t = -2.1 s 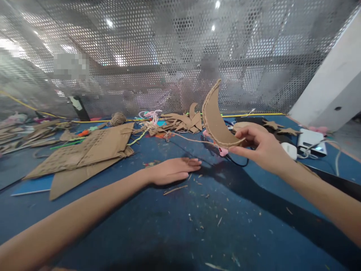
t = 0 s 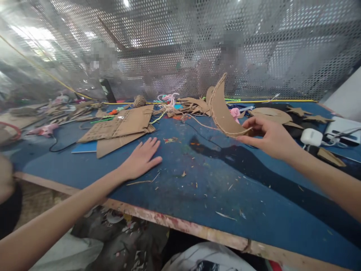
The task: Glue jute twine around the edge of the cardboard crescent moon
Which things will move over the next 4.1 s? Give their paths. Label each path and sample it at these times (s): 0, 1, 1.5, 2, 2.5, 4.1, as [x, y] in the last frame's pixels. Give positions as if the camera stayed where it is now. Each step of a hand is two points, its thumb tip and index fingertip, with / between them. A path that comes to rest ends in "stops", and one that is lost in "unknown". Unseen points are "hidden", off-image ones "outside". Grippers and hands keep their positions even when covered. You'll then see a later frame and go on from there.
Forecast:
cardboard crescent moon: [221, 115] [230, 113] [229, 121] [225, 127] [210, 141] [210, 141]
long jute twine strand: [203, 125] [206, 124] [204, 125] [204, 128] [204, 138] [204, 138]
short twine scrap: [143, 181] [143, 181] [143, 181] [143, 181] [133, 183] hidden
left hand: [162, 156]/[161, 142] [204, 195]/[205, 169] [315, 225]/[293, 182] [189, 181]/[184, 158] [123, 181]/[124, 164] [204, 143]/[199, 133]
right hand: [236, 138]/[242, 131] [247, 139]/[253, 132] [246, 145]/[251, 136] [239, 148]/[244, 142] [179, 224]/[193, 176] unknown

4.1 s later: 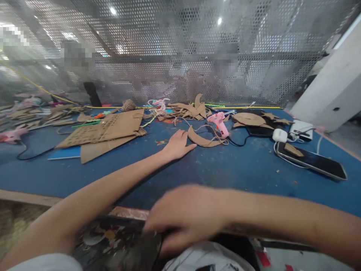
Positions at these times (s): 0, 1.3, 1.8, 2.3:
cardboard crescent moon: [200, 141] [186, 145] [184, 152] [179, 153]
pink hot glue gun: [218, 123] [242, 125] [228, 141] [206, 143]
left hand: [195, 144]/[190, 136] [187, 153]/[190, 146] [188, 148]/[187, 149] [187, 149]/[186, 150]

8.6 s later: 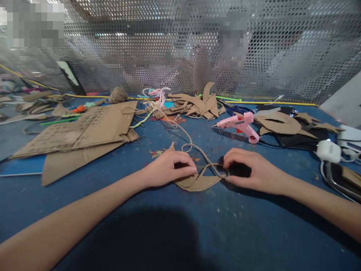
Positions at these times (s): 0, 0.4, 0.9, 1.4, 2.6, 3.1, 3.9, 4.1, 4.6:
long jute twine strand: [205, 157] [205, 153] [195, 152] [195, 149] [195, 153] [196, 153] [196, 153] [196, 153] [194, 150]
left hand: [197, 171]/[195, 177] [197, 172]/[196, 177] [187, 178]/[188, 181] [186, 187]/[188, 189] [186, 185]/[187, 190] [185, 187]/[186, 191] [188, 189]/[189, 192] [187, 188]/[188, 192] [190, 189]/[191, 190]
right hand: [227, 177]/[225, 172] [225, 156]/[226, 159] [206, 184]/[196, 177] [201, 189]/[196, 185] [201, 190]/[193, 189] [200, 192]/[192, 191] [199, 192]/[193, 192] [202, 190]/[197, 190] [208, 187]/[202, 187]

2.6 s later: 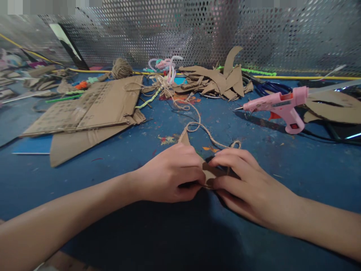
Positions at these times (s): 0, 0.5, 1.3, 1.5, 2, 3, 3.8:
cardboard crescent moon: [208, 174] [208, 173] [209, 176] [210, 176] [210, 173] [217, 173] [222, 176]
left hand: [201, 181]/[202, 187] [200, 182]/[201, 187] [203, 185]/[205, 188] [203, 184]/[203, 188] [206, 187]/[209, 188] [217, 183]/[217, 188] [219, 188]/[218, 188]
right hand: [221, 189]/[210, 186] [218, 190]/[208, 188] [218, 191]/[210, 190] [222, 189]/[216, 189] [230, 186]/[222, 185] [235, 185]/[227, 183] [241, 183]/[233, 178]

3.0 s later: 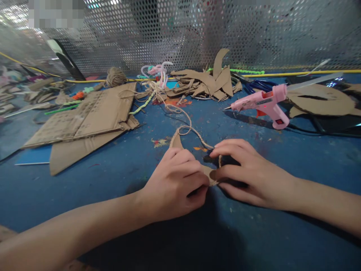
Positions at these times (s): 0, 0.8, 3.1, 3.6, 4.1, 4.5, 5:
cardboard crescent moon: [205, 172] [210, 175] [181, 162] stops
pink hot glue gun: [263, 102] [263, 102] [259, 145] [220, 149] [219, 146] [225, 146] hidden
long jute twine strand: [202, 141] [202, 142] [193, 138] stops
left hand: [205, 182]/[206, 186] [207, 186]/[206, 186] [179, 170]/[193, 164] [179, 170]/[193, 164] stops
right hand: [222, 182]/[215, 181] [228, 180]/[220, 176] [247, 163]/[243, 151] [221, 173]/[204, 158] [217, 165]/[207, 158] [223, 166]/[211, 159] unknown

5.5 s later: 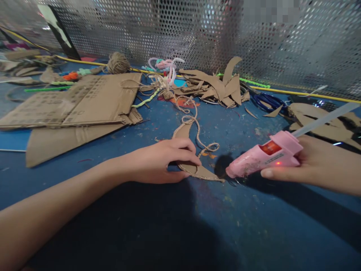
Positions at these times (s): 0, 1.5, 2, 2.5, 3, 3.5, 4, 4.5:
cardboard crescent moon: [190, 167] [191, 166] [186, 168] [186, 173] [193, 194] [197, 197] [207, 195] [209, 194]
pink hot glue gun: hidden [267, 116] [275, 119] stops
long jute twine strand: [199, 140] [199, 140] [199, 142] [209, 169] [230, 167] [251, 166] [249, 163] [245, 143]
left hand: [185, 172]/[201, 169] [187, 172]/[196, 167] [187, 178]/[197, 165] [184, 182]/[196, 171] [189, 204]/[203, 197] [191, 201]/[207, 207] [206, 217]/[210, 211] [208, 210]/[216, 213]

